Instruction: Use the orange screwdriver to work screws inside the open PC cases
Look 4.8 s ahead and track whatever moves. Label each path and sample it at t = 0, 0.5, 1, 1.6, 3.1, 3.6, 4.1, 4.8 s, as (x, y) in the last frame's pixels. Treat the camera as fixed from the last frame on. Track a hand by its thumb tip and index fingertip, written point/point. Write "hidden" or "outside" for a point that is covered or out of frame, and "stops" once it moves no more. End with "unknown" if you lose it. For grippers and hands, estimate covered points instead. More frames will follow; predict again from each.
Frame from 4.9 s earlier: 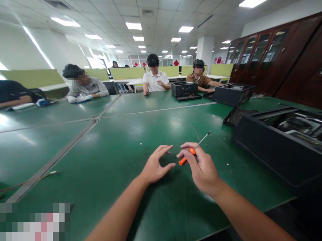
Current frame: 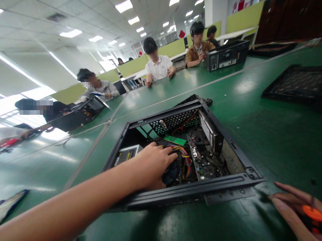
orange screwdriver: hidden hidden (198, 109) (157, 134) (153, 140) (153, 138) (146, 157) (146, 161)
left hand: (169, 187)/(176, 162) (161, 183)/(174, 153) (105, 189)/(121, 181) (103, 192)/(113, 189) (94, 186)/(110, 188) (103, 192)/(112, 188) stops

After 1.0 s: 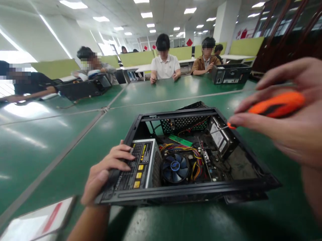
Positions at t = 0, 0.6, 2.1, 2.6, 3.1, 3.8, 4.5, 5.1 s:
orange screwdriver: (262, 110) (184, 129) (180, 134) (184, 132) (179, 148) (179, 152) (169, 151) (155, 165)
left hand: (116, 177)/(130, 172) (112, 181)/(125, 178) (110, 171)/(127, 176) (115, 180)/(127, 177) (114, 179)/(127, 176) (113, 180)/(126, 177) (113, 177)/(128, 176) (114, 178)/(129, 176)
right hand: (216, 114)/(232, 87) (180, 132)/(175, 129) (178, 136)/(169, 126) (180, 135)/(173, 126) (179, 153)/(169, 147) (176, 160)/(169, 154) (170, 156)/(156, 146) (152, 176)/(142, 164)

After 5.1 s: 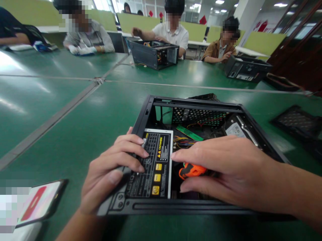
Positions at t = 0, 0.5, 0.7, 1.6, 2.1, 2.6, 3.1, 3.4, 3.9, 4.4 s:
orange screwdriver: (190, 171) (187, 129) (187, 129) (188, 130) (196, 139) outside (204, 199) (161, 171) (63, 135) (122, 141)
open black PC case: (196, 159) (196, 159) (196, 159) (196, 159) (196, 159) (215, 168) (144, 144) (60, 140) outside hidden
black PC front panel: (204, 98) (204, 98) (204, 98) (204, 98) (204, 98) (204, 98) (204, 98) (204, 98) (204, 98) (48, 82)
left hand: (125, 177)/(142, 174) (124, 176)/(142, 175) (125, 177)/(142, 175) (126, 177)/(141, 175) (130, 176)/(141, 171) (213, 181)/(196, 162) (159, 137)/(159, 130) unknown
right hand: (188, 187)/(171, 166) (187, 130)/(178, 127) (185, 132)/(177, 130) (184, 135)/(178, 130) (195, 138)/(176, 126) outside/(299, 177) (196, 161)/(195, 143) (144, 136)/(154, 125) outside/(58, 103) (66, 130)/(96, 112)

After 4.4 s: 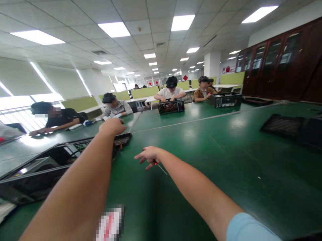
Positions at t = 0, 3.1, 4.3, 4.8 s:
orange screwdriver: (158, 165) (288, 172) (259, 155) (259, 155)
black PC front panel: (121, 139) (78, 159) stops
left hand: (129, 128)/(125, 125) (188, 154)/(186, 142) (205, 177)/(196, 158) (199, 179)/(206, 160)
right hand: (134, 160)/(142, 150) (275, 156)/(267, 142) (254, 154)/(250, 147) (254, 154)/(250, 147)

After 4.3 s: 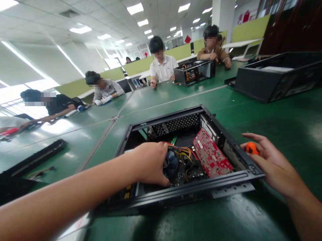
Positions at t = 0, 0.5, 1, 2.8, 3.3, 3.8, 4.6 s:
orange screwdriver: (252, 150) (251, 150) (251, 150) hidden (162, 134) (164, 134) (163, 139)
left hand: (170, 182)/(167, 153) (166, 182)/(182, 154) (170, 188)/(176, 163) (163, 174)/(168, 139) (99, 190)/(122, 179) (120, 182)/(121, 181) (117, 183)/(121, 181)

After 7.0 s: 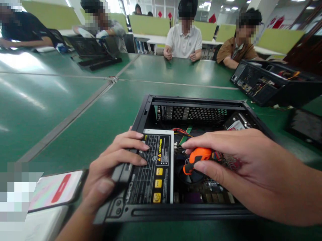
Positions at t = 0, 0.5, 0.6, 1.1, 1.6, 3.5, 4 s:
orange screwdriver: (195, 161) (194, 163) (200, 151) (188, 134) (190, 134) (222, 194) hidden
open black PC case with red card: (196, 161) (196, 161) (196, 161) (196, 161) (196, 161) (156, 140) (55, 105)
left hand: (116, 185)/(142, 167) (115, 184)/(143, 166) (115, 184)/(143, 166) (114, 187)/(143, 167) (114, 186)/(144, 167) (158, 133)/(157, 126) (79, 102)/(71, 97)
right hand: (201, 164)/(182, 152) (202, 174)/(174, 155) (204, 152)/(182, 131) (192, 134)/(178, 120) (193, 134)/(178, 119) (209, 154)/(204, 139) unknown

